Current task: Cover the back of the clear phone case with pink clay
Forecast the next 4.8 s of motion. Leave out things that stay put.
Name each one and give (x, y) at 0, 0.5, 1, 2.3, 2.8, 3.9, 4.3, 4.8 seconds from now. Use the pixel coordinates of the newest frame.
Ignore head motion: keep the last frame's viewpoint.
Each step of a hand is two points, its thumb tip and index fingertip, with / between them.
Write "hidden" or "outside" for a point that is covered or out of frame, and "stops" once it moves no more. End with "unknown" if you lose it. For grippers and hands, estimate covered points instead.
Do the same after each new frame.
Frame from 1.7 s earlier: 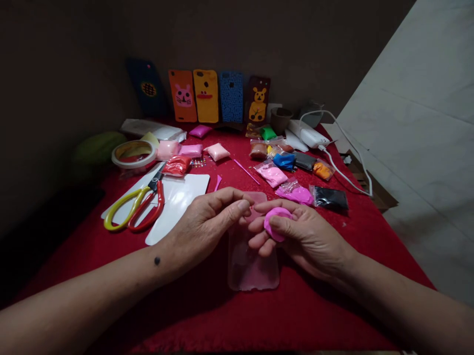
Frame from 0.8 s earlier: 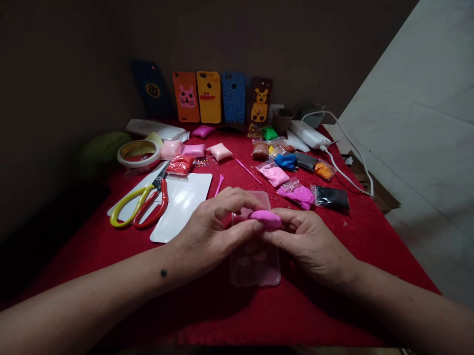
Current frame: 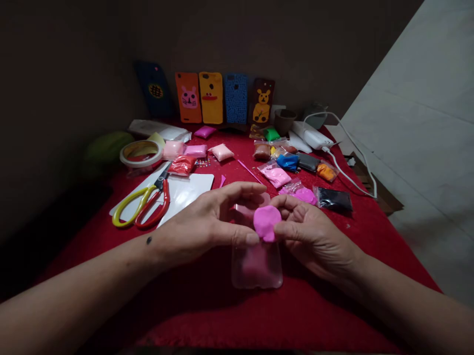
pink clay piece: (267, 223) (262, 221) (261, 228) (264, 225) (264, 233) (272, 234) (261, 228) (259, 224)
left hand: (268, 238)/(273, 200) (268, 230)/(263, 218) (263, 213)/(264, 222) (274, 229)/(263, 193) (277, 243)/(267, 198) (278, 243)/(274, 203) (266, 213)/(267, 196) (265, 216)/(261, 195)
right hand: (267, 231)/(268, 206) (260, 227)/(260, 227) (252, 243)/(252, 229) (268, 213)/(269, 231) (263, 219)/(266, 223) (266, 211)/(265, 217) (260, 233)/(262, 205) (253, 243)/(256, 225)

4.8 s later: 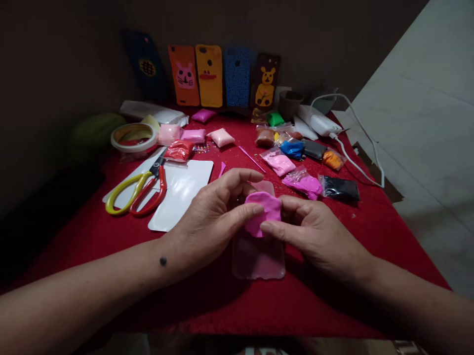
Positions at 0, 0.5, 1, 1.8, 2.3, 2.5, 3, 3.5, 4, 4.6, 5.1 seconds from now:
pink clay piece: (262, 213) (262, 217) (259, 220) (259, 217) (258, 220) (259, 218) (256, 228) (256, 218) (256, 218) (258, 227) (258, 231)
left hand: (269, 204)/(265, 182) (277, 216)/(269, 178) (274, 203)/(269, 179) (271, 202)/(270, 184) (273, 208)/(273, 177) (275, 214)/(276, 185) (267, 203)/(269, 187) (267, 198)/(269, 184) (269, 198)/(269, 186) (273, 199)/(270, 187) (263, 196)/(263, 185)
right hand: (255, 232)/(258, 214) (253, 240)/(262, 240) (252, 236)/(255, 241) (254, 233)/(259, 244) (253, 237)/(259, 249) (255, 239)/(254, 242) (255, 251)/(254, 257) (256, 246)/(251, 236) (259, 239)/(260, 236) (261, 234)/(265, 225) (259, 231)/(268, 234)

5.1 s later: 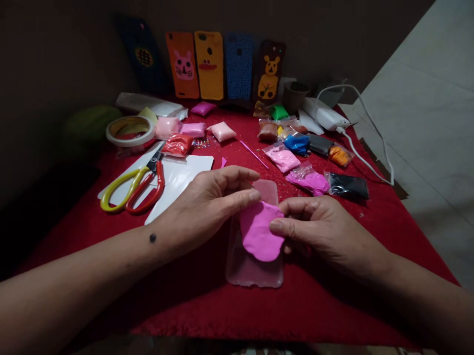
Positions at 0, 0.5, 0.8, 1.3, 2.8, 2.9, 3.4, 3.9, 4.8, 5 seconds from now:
left hand: (267, 193)/(266, 182) (271, 200)/(269, 186) (270, 202)/(270, 187) (274, 231)/(273, 185) (267, 203)/(265, 184) (261, 205)/(263, 187) (252, 203)/(255, 194) (257, 213)/(259, 199) (252, 210)/(259, 208) (248, 208)/(256, 207)
right hand: (262, 231)/(272, 234) (263, 237)/(267, 224) (259, 235)/(267, 238) (270, 210)/(269, 214) (264, 236)/(260, 203) (263, 227)/(262, 202) (266, 220)/(264, 206) (267, 219)/(267, 203) (266, 225)/(262, 217) (267, 223)/(263, 219)

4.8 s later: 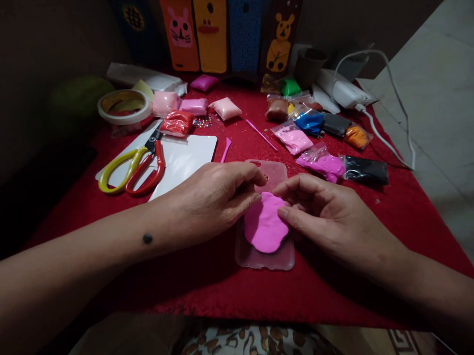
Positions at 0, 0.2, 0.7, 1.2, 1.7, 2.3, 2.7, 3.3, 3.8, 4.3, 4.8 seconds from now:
left hand: (260, 193)/(267, 191) (255, 191)/(264, 190) (260, 196)/(265, 193) (256, 196)/(265, 196) (255, 196)/(260, 199) (261, 210)/(285, 201) (278, 273)/(282, 212) (269, 225)/(283, 195) (265, 231)/(281, 196) (273, 250)/(281, 196) (274, 256)/(281, 193)
right hand: (275, 209)/(270, 200) (276, 207)/(271, 202) (277, 206)/(274, 204) (288, 218)/(272, 210) (263, 267)/(254, 240) (280, 259)/(272, 237) (285, 246)/(275, 235) (294, 247)/(275, 231) (296, 256)/(277, 245) (298, 250)/(281, 238) (290, 243)/(283, 217)

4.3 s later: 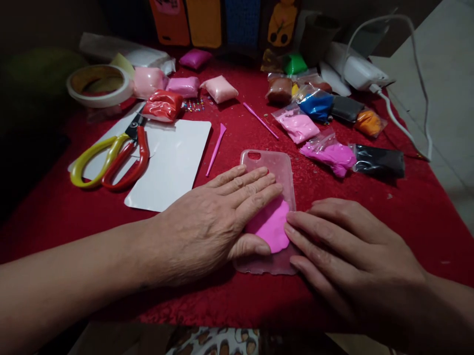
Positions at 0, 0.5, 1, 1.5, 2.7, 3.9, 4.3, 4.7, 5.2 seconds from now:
left hand: (271, 251)/(281, 190) (273, 260)/(281, 188) (273, 259)/(283, 185) (276, 266)/(280, 176) (263, 233)/(284, 152) (256, 181)/(254, 155) (258, 192)/(251, 157) (258, 199)/(252, 155) (262, 217)/(251, 153)
right hand: (299, 251)/(280, 238) (291, 245)/(283, 214) (281, 253)/(282, 202) (272, 263)/(276, 195) (270, 264)/(270, 184) (265, 263)/(260, 194) stops

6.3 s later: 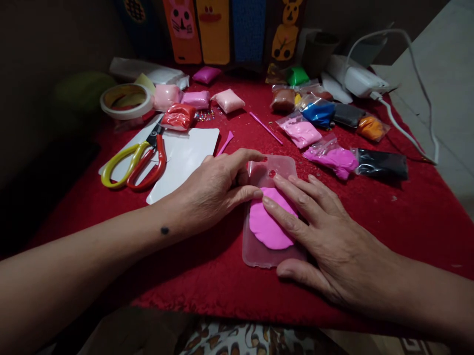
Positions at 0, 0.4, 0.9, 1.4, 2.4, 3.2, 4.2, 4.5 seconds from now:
left hand: (262, 190)/(266, 162) (258, 191)/(265, 161) (265, 201)/(264, 160) (264, 206)/(264, 162) (267, 209)/(263, 162) stops
right hand: (274, 263)/(262, 203) (274, 284)/(260, 209) (281, 288)/(260, 218) (294, 276)/(269, 219) (305, 288)/(276, 227) (289, 296)/(261, 231) (281, 320)/(254, 231) (278, 316)/(250, 235)

